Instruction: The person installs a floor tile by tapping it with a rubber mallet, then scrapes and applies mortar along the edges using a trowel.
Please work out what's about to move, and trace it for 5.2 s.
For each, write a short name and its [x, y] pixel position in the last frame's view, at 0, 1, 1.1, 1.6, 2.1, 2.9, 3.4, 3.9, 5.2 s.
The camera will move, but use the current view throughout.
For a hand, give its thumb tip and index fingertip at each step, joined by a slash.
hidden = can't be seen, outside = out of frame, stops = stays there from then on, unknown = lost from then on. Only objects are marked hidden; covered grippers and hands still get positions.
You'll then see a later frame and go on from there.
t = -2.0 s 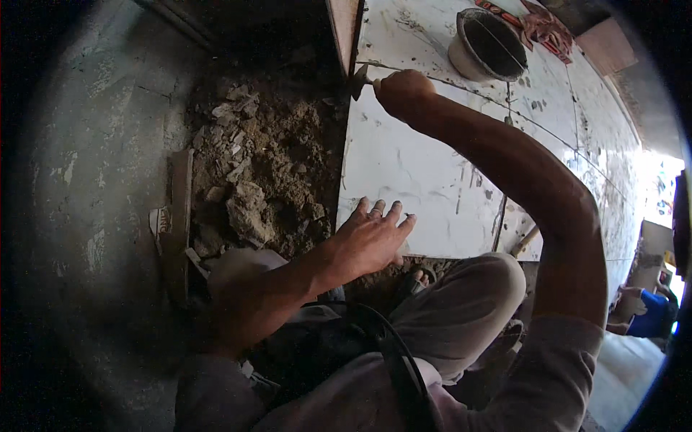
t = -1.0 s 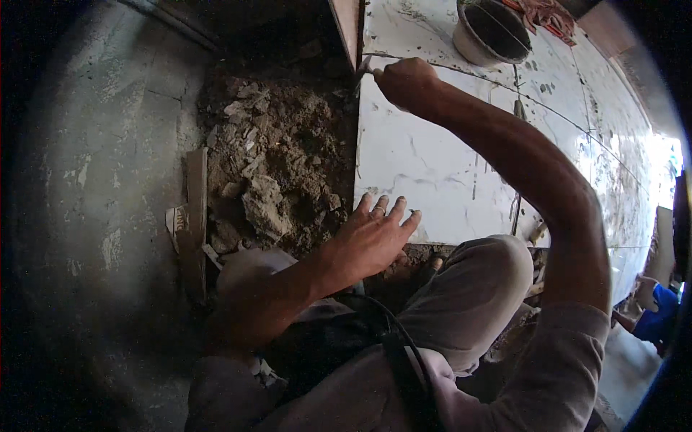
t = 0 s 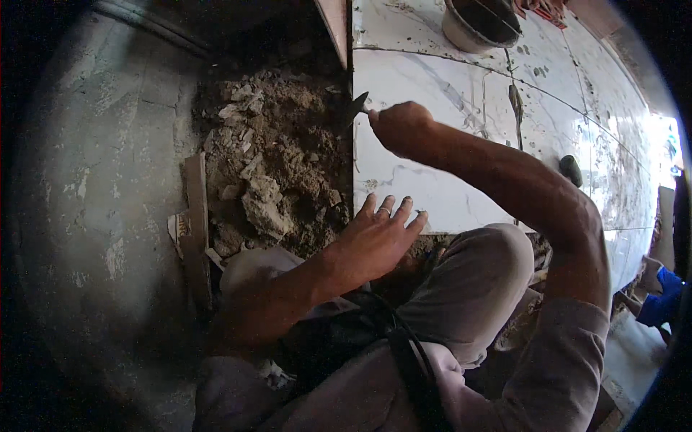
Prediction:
steel trowel with wooden handle: [360, 106] [370, 119] [362, 126] [321, 192] [321, 122] [337, 204] [331, 141] [337, 234] [341, 204]
left hand: [401, 240]/[420, 212] [387, 234]/[376, 219] [386, 193]/[371, 182] [336, 186]/[309, 186] [340, 139]/[320, 140] [355, 233]/[330, 222] [346, 163]/[325, 158] [360, 265]/[336, 256] [363, 226]/[342, 217]
right hand: [387, 130]/[387, 125] [408, 147]/[402, 137] [416, 146]/[409, 135] [350, 236]/[346, 216] [439, 199]/[436, 192] [436, 171]/[429, 169] [437, 183]/[432, 180] [426, 170]/[421, 167] [430, 186]/[426, 184]

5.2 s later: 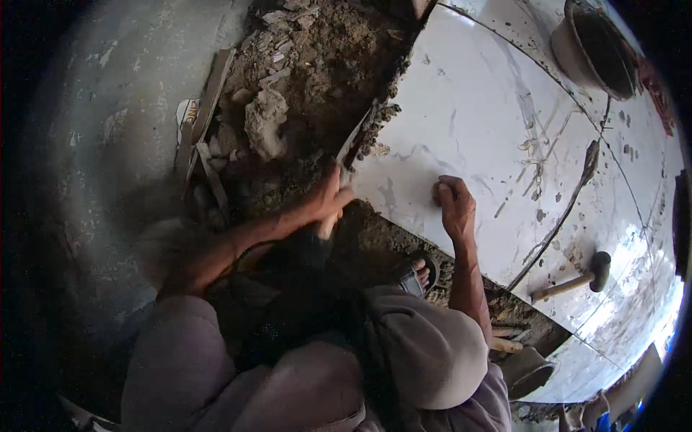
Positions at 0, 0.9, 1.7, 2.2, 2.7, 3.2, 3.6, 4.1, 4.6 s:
steel trowel with wooden handle: [345, 156] [328, 192] [360, 113] [448, 61] [373, 167] [387, 152] [377, 145] [362, 167] [351, 161]
left hand: [354, 189]/[341, 169] [333, 234]/[324, 218] [337, 166]/[340, 151] [224, 88]/[229, 62] [224, 86]/[234, 58] [153, 153]/[159, 121] [168, 141]/[176, 107] [163, 147]/[170, 116] [156, 176]/[155, 135]
right hand: [445, 187]/[443, 182] [442, 185]/[439, 180] [351, 193]/[352, 168] [488, 107]/[481, 82] [418, 202]/[411, 179] [442, 157]/[424, 144] [446, 136]/[410, 129] [416, 154]/[390, 148] [376, 139]/[362, 139]

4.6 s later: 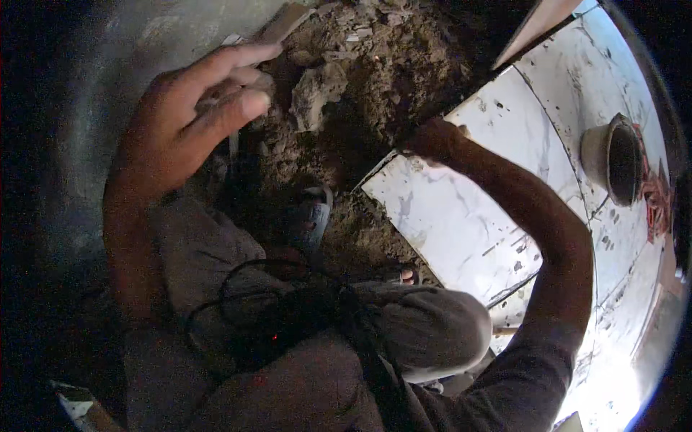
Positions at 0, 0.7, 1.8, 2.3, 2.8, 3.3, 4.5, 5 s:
steel trowel with wooden handle: [386, 161] [398, 154] [398, 240] [407, 262] [419, 274] [369, 219] [367, 243] [424, 287]
left hand: [261, 100]/[274, 54] [248, 112]/[259, 63] [331, 83]/[342, 52] [350, 89]/[359, 58] [460, 167]/[471, 152] [456, 193]/[474, 182] [470, 190]/[484, 168] [469, 196]/[488, 169]
right hand: [417, 152]/[403, 145] [432, 137]/[433, 128] [391, 276]/[399, 269] [407, 283]/[408, 278] [413, 306]/[416, 306] [368, 256]/[373, 246] [382, 269]/[389, 263] [442, 308]/[444, 305]

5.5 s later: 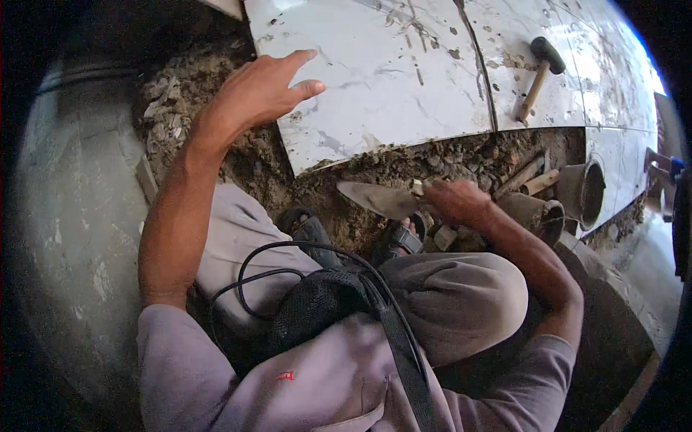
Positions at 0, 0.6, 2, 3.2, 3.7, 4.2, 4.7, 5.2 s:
steel trowel with wooden handle: [391, 200] [377, 193] [389, 202] hidden [451, 180] [356, 182] [427, 172] [393, 171]
left hand: [318, 87]/[307, 54] [302, 93]/[293, 59] [291, 104]/[282, 67] [296, 101]/[287, 64] [297, 99]/[286, 64] [283, 106]/[275, 70] [275, 111]/[267, 74] [280, 113]/[273, 76]
right hand: [432, 205]/[432, 192] [411, 208]/[413, 198] [405, 221]/[410, 211] [427, 235]/[430, 229] [464, 216]/[471, 204] [384, 181]/[390, 169] [459, 184]/[470, 172] [425, 173]/[436, 166]

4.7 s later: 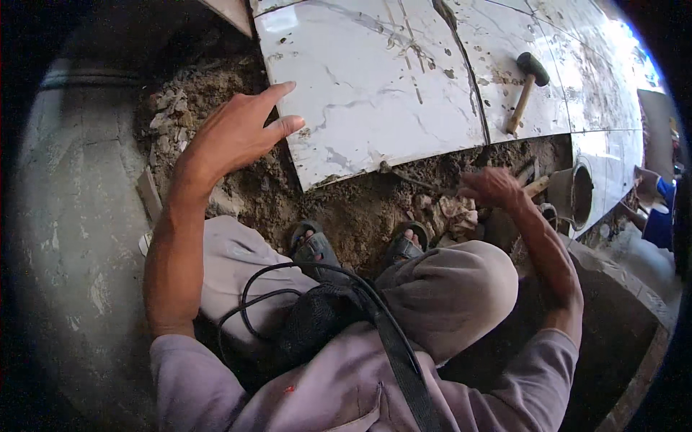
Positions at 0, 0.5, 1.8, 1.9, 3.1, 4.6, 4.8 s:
steel trowel with wooden handle: [427, 186] [395, 186] [479, 169] [477, 170] [490, 170] [440, 177] [454, 169]
left hand: [299, 122]/[289, 88] [303, 124]/[295, 90] [310, 124]/[300, 85] [309, 123]/[298, 85] [308, 124]/[292, 85] [345, 132]/[338, 93] [334, 137]/[327, 102]
right hand: [458, 195]/[467, 184] [425, 186]/[435, 179] [497, 171]/[505, 162] [498, 173]/[505, 163] [523, 169]/[527, 164] [429, 194]/[425, 199] [442, 182]/[436, 189]

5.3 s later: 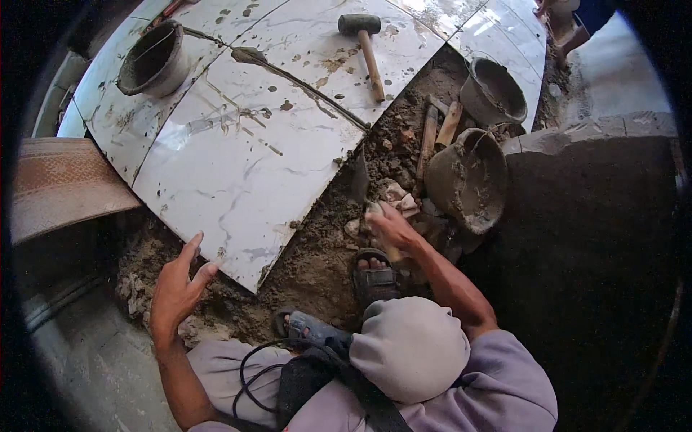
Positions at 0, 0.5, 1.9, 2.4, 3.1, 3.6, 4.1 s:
steel trowel with wooden handle: [362, 189] [370, 169] [333, 148] [373, 159] [401, 172] [398, 176] [406, 169]
left hand: [216, 265]/[199, 234] [220, 260]/[204, 231] [213, 263]/[196, 235] [217, 261]/[200, 235] [215, 259]/[199, 235] [220, 260]/[201, 236] [231, 264]/[214, 239]
right hand: [371, 211]/[375, 207] [372, 201]/[374, 194] [347, 184]/[355, 176] [382, 194]/[392, 187] [395, 204]/[409, 189] [390, 213]/[402, 193] [388, 210]/[395, 194]

